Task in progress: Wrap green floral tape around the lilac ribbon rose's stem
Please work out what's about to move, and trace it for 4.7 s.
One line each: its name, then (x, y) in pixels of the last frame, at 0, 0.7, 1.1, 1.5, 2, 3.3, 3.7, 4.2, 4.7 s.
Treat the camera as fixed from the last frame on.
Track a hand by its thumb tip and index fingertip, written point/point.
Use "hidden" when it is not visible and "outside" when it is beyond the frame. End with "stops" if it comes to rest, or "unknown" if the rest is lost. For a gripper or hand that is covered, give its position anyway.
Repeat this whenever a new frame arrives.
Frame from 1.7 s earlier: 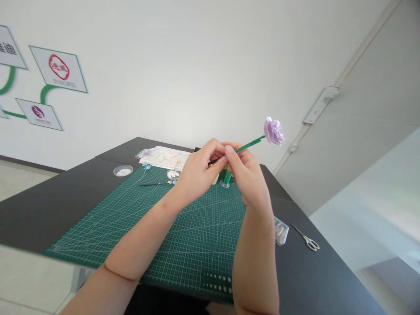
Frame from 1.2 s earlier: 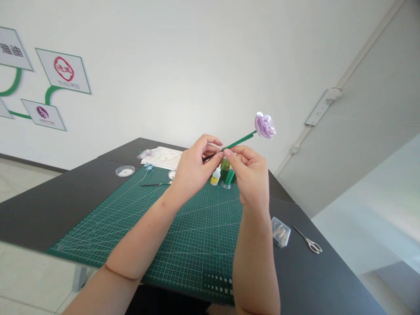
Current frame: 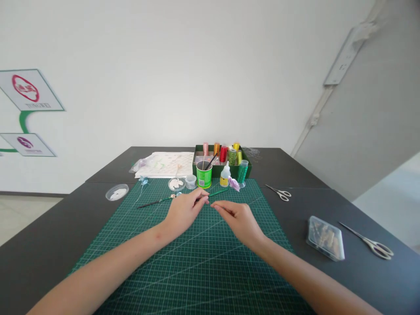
lilac ribbon rose with green stem: (224, 190) (233, 233) (235, 236) (237, 235) (236, 232) (237, 236) (228, 211) (224, 206) (229, 212)
left hand: (205, 199)/(208, 201) (210, 232)/(213, 233) (213, 234)/(213, 238) (211, 232)/(212, 233) (208, 231)/(213, 230) (209, 235)/(217, 234) (204, 218)/(211, 216) (203, 214)/(209, 212) (206, 218)/(213, 217)
right hand: (215, 206)/(206, 208) (220, 201)/(214, 202) (221, 197)/(219, 198) (221, 199)/(218, 201) (220, 209)/(214, 209) (233, 200)/(232, 207) (231, 207)/(218, 192) (211, 226)/(204, 216) (212, 223)/(211, 233)

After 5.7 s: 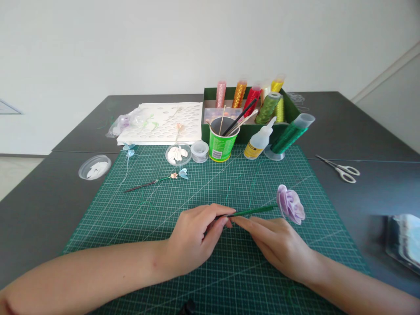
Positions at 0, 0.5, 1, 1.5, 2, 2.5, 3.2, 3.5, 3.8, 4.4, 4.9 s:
lilac ribbon rose with green stem: (268, 208) (262, 206) (267, 217) (293, 267) (298, 272) (299, 262) (305, 277) (311, 307) (312, 302) (274, 255) (279, 229)
left hand: (225, 219)/(235, 215) (222, 213)/(233, 209) (225, 223)/(236, 217) (238, 250)/(249, 247) (235, 249)/(246, 248) (231, 246)/(245, 243) (235, 255)/(249, 251) (240, 280)/(254, 273) (242, 275)/(254, 268) (232, 249)/(246, 246) (225, 229)/(239, 225)
right hand: (252, 227)/(228, 220) (253, 248)/(228, 239) (310, 301)/(262, 277) (290, 202)/(263, 195) (271, 193)/(249, 187) (266, 194)/(244, 190) (260, 196)/(245, 199) (278, 186)/(277, 197) (290, 174)/(280, 179) (257, 204)/(237, 194) (243, 243)/(225, 219)

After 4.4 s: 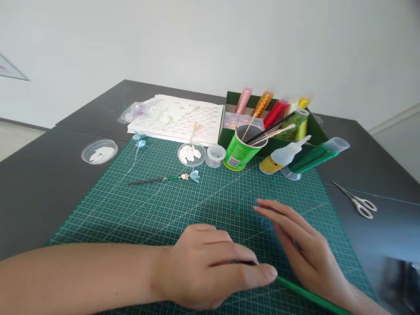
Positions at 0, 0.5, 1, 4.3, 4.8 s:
lilac ribbon rose with green stem: (312, 297) (322, 267) (313, 251) (195, 149) (205, 151)
left hand: (256, 277)/(271, 275) (246, 250)/(263, 248) (239, 240)/(258, 240) (175, 175)/(182, 157) (178, 179)/(187, 161)
right hand: (274, 224)/(254, 209) (258, 267)/(241, 236) (259, 256)/(244, 255) unknown

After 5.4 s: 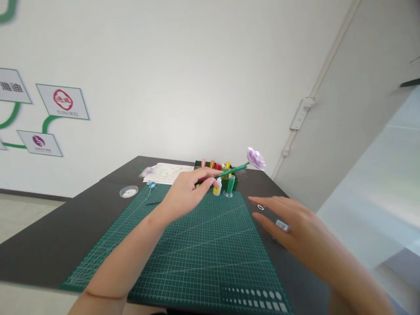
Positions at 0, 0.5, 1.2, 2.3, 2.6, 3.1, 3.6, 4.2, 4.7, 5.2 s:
lilac ribbon rose with green stem: (241, 167) (264, 168) (301, 204) (234, 148) (238, 156) (258, 205) (265, 215) (272, 224) (279, 212) (257, 220)
left hand: (212, 179)/(222, 175) (223, 185)/(237, 176) (234, 208)/(247, 215) (208, 169)/(213, 165) (212, 173)/(217, 170) (228, 203)/(232, 208) (232, 209)/(237, 214) (237, 214)/(242, 219) (240, 206)/(243, 207) unknown
right hand: (257, 218)/(249, 206) (234, 183)/(225, 177) (244, 184)/(239, 189) (259, 197)/(248, 202) (259, 198)/(246, 206) (274, 178)/(266, 172) (276, 180)/(266, 175) (258, 174)/(246, 171) (244, 177)/(233, 175) (259, 168)/(247, 167)

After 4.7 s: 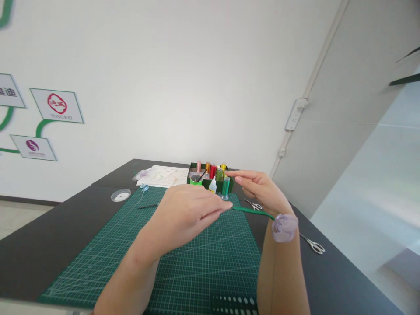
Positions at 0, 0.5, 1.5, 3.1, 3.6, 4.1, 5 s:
lilac ribbon rose with green stem: (264, 214) (243, 223) (212, 236) (143, 114) (159, 116) (234, 150) (235, 151)
right hand: (232, 178)/(223, 176) (247, 168)/(237, 167) (263, 161)/(259, 153) unknown

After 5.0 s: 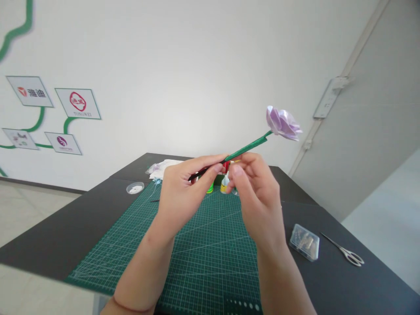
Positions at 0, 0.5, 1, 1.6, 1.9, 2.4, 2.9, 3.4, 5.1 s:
lilac ribbon rose with green stem: (259, 142) (245, 143) (244, 174) (259, 236) (263, 237) (260, 236) (268, 239) (272, 184) (186, 124)
left hand: (221, 165)/(228, 155) (216, 164)/(225, 155) (216, 179)/(223, 181) (220, 221)/(229, 228) (221, 223)/(227, 227) (219, 221)/(225, 230) (222, 224)/(228, 227) (214, 188)/(222, 186) (171, 145)/(177, 139)
right hand: (230, 166)/(227, 163) (230, 168)/(223, 171) (238, 183)/(226, 188) (257, 172)/(247, 169) (252, 169)/(240, 167) (262, 167)/(252, 162) (250, 166)/(239, 163) (233, 175)/(225, 174) unknown

